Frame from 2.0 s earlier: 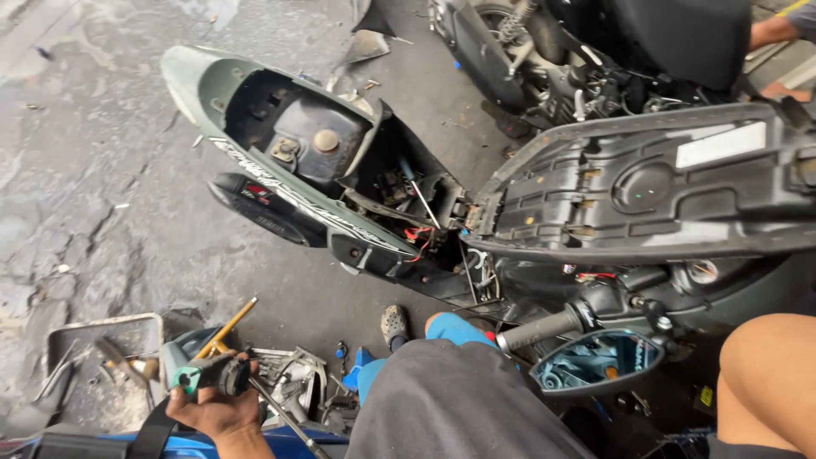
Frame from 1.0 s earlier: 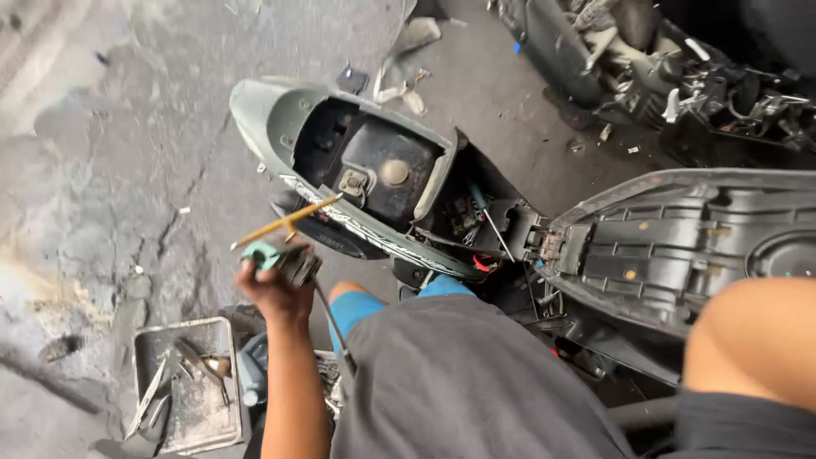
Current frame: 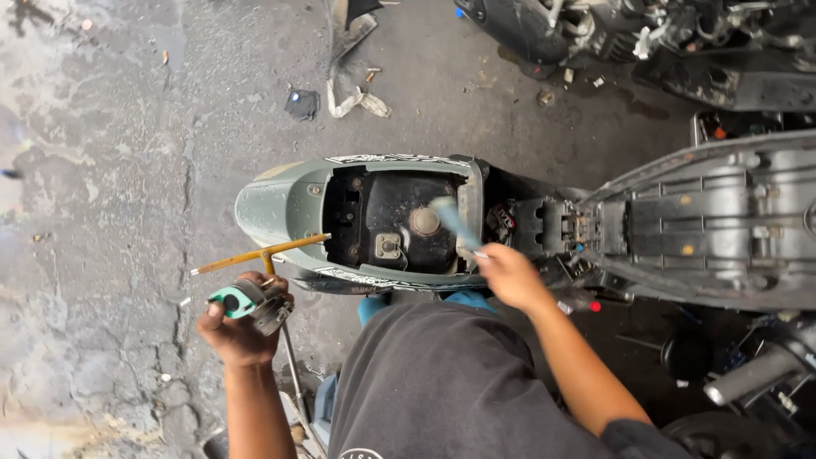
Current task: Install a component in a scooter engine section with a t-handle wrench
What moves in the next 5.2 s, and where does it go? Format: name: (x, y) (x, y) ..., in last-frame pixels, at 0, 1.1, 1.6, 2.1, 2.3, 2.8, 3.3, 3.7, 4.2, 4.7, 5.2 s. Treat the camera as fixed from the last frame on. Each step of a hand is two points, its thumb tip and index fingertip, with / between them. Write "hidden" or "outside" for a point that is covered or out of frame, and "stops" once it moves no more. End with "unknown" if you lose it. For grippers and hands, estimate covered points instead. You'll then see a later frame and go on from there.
intake manifold with green gasket: (252, 302) (397, 214) (368, 216) (357, 205) (357, 208) (364, 214) stops
yellow T-handle wrench: (279, 310) (373, 227) (388, 215) stops
blue-handled screwdriver: (468, 240) (364, 199) stops
black scooter seat: (733, 223) (733, 223) (733, 223) (733, 223) (733, 223) (733, 223) (813, 226) (815, 212) (811, 213) (812, 214) outside
dusty under-seat storage box: (510, 223) (510, 223) (510, 223) (510, 223) (510, 223) (510, 223) (510, 224) (580, 203) (619, 202) (615, 206) (637, 213)
left hand: (213, 309)/(258, 280) (401, 207)/(399, 199) (373, 216)/(365, 205) (361, 214)/(347, 202) (361, 219)/(342, 203) (456, 253)/(441, 206) (492, 232)/(476, 219) (614, 228)/(600, 201) (676, 234)/(672, 212) (686, 245)/(679, 221) (691, 216)/(700, 208)
right hand: (482, 259)/(476, 258) (383, 240)/(396, 232) (405, 241)/(425, 229) (405, 246)/(418, 234) (417, 258)/(429, 244) (636, 325)/(648, 312) outside outside outside outside outside

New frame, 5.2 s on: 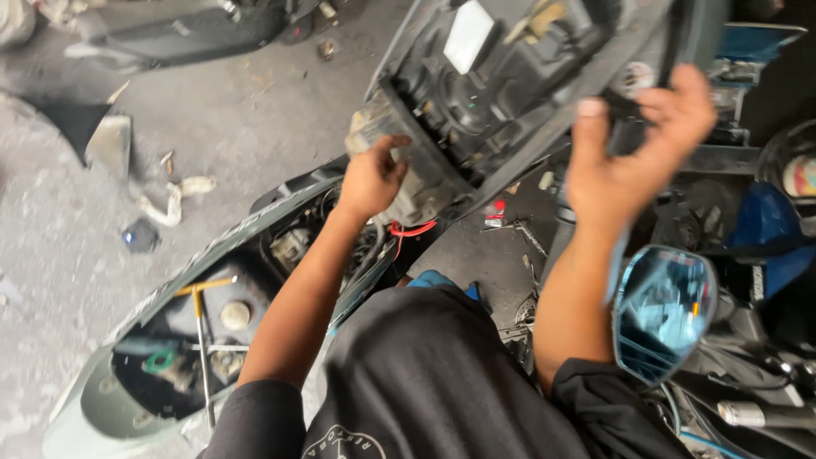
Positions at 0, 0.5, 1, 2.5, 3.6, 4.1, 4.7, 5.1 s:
intake manifold with green gasket: (168, 366) (167, 363) (183, 354) (184, 347) (345, 225) (343, 220) (298, 277) (302, 292)
yellow T-handle wrench: (203, 338) (203, 338) (208, 329) (312, 361) (418, 352) (413, 360) (365, 290) (365, 290)
black scooter seat: (510, 64) (451, 128) stops
left hand: (404, 162)/(408, 145) (162, 366)/(141, 366) (198, 355)/(161, 361) (174, 366)/(159, 337) (347, 236)/(339, 214) (344, 229)/(332, 215) (294, 278)/(277, 265) (297, 288)/(279, 278)
right hand: (594, 103)/(684, 73) (350, 279)/(347, 281) (198, 313)/(220, 311) (334, 329)/(338, 332) (417, 355)/(418, 356) (404, 366)/(405, 362) (359, 247)/(367, 252) (356, 241)/(372, 235)

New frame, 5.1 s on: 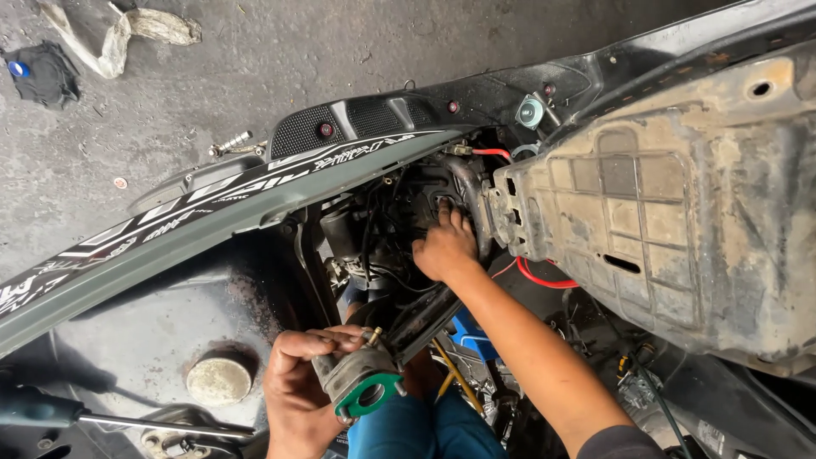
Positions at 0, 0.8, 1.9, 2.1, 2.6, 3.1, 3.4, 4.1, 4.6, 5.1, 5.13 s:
intake manifold with green gasket: (361, 377) (358, 375) (310, 434) (306, 433) (372, 373) (426, 300) (429, 238) (425, 220) (438, 221) stops
yellow T-handle wrench: (451, 375) (451, 375) (434, 386) (427, 391) (461, 420) (483, 422) (491, 422) outside (534, 356) (501, 325) (502, 325)
left hand: (368, 394)/(329, 353) (365, 388)/(327, 351) (251, 423)/(254, 416) (274, 378)/(311, 376) (381, 381)/(375, 340) (427, 326)/(418, 275) (423, 264)/(416, 226) (420, 237)/(415, 214) (429, 242)/(427, 220) stops
right hand: (418, 241)/(436, 234) (410, 243)/(436, 220) (424, 385)/(433, 386) (420, 390)/(433, 400) (451, 421)/(460, 430) (486, 418)/(493, 428) (504, 419)/(512, 433) outside (535, 414)/(531, 383) (489, 377)/(488, 352) (489, 376)/(488, 352)

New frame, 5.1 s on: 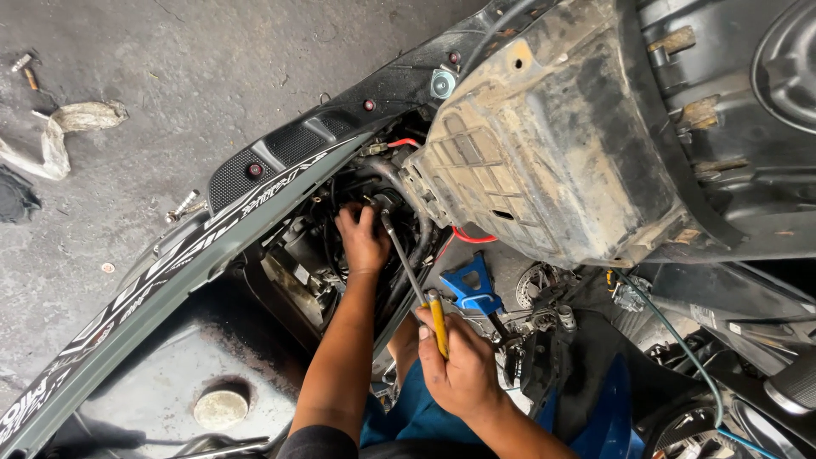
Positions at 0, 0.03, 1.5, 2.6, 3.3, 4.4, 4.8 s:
yellow T-handle wrench: (418, 288) (418, 288) (446, 280) (424, 259) (414, 262) (409, 257) (398, 243)
left hand: (375, 231)/(374, 210) (376, 230)/(375, 211) (389, 225)/(388, 202) (400, 215)/(370, 193) stops
right hand: (424, 331)/(422, 312) (424, 331)/(421, 312) (446, 316)/(446, 299) (441, 291)/(429, 281) (416, 285)/(415, 270) (417, 273)/(414, 271) (406, 256)/(404, 258)

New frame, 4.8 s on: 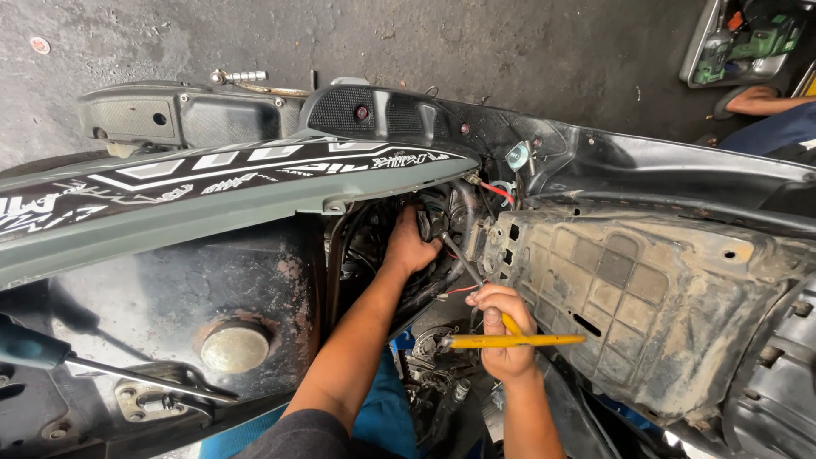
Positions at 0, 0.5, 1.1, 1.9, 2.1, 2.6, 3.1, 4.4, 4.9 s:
yellow T-handle wrench: (488, 293) (478, 301) (504, 293) (500, 290) (498, 290) (477, 290) (472, 301) (506, 270) (502, 287)
left hand: (440, 239)/(420, 207) (467, 280)/(471, 255) (510, 298)/(515, 271) (442, 261)/(430, 228) (442, 233)/(411, 206) (436, 231)/(414, 206) (483, 277)/(487, 271) (519, 245)/(510, 250) (513, 248)/(510, 248)
right hand: (494, 310)/(481, 307) (451, 311)/(476, 282) (546, 343)/(560, 362) (539, 340)/(543, 294) (531, 337)/(535, 291) (496, 341)/(520, 341) (480, 357)/(506, 307) (533, 270)/(554, 303) (523, 330)/(540, 301)

